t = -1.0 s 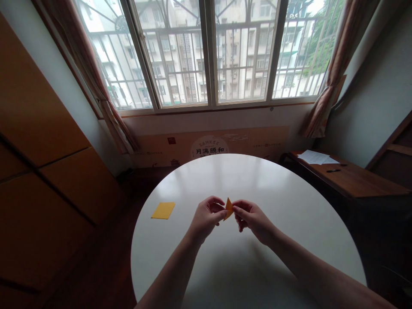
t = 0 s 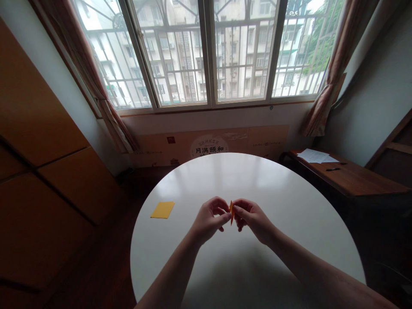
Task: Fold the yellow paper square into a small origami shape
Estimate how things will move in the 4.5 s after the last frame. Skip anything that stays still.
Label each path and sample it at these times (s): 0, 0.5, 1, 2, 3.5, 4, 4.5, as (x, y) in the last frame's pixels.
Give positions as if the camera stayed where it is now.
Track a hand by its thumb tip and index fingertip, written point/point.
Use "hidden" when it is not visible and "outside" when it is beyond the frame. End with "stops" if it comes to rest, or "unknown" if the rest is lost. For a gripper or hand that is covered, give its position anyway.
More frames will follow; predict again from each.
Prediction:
folded yellow origami paper: (232, 212) (230, 210) (231, 210) (229, 206) (228, 204) stops
left hand: (235, 215)/(228, 211) (232, 216)/(229, 210) (237, 216)/(229, 210) (229, 210)/(227, 207) stops

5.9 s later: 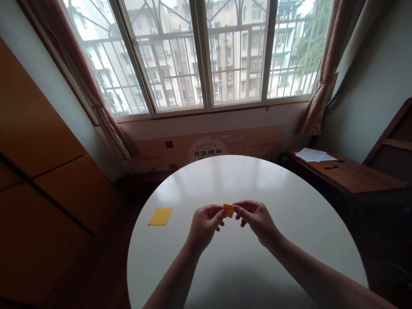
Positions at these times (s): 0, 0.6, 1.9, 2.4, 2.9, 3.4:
folded yellow origami paper: (229, 210) (232, 213) (232, 218) (227, 217) (227, 217) (227, 214)
left hand: (229, 211)/(228, 211) (234, 216)/(233, 220) (232, 215)/(232, 218) (226, 212)/(225, 216) stops
right hand: (232, 207)/(230, 207) (233, 206)/(231, 208) (231, 210)/(231, 214) (229, 213)/(227, 215) stops

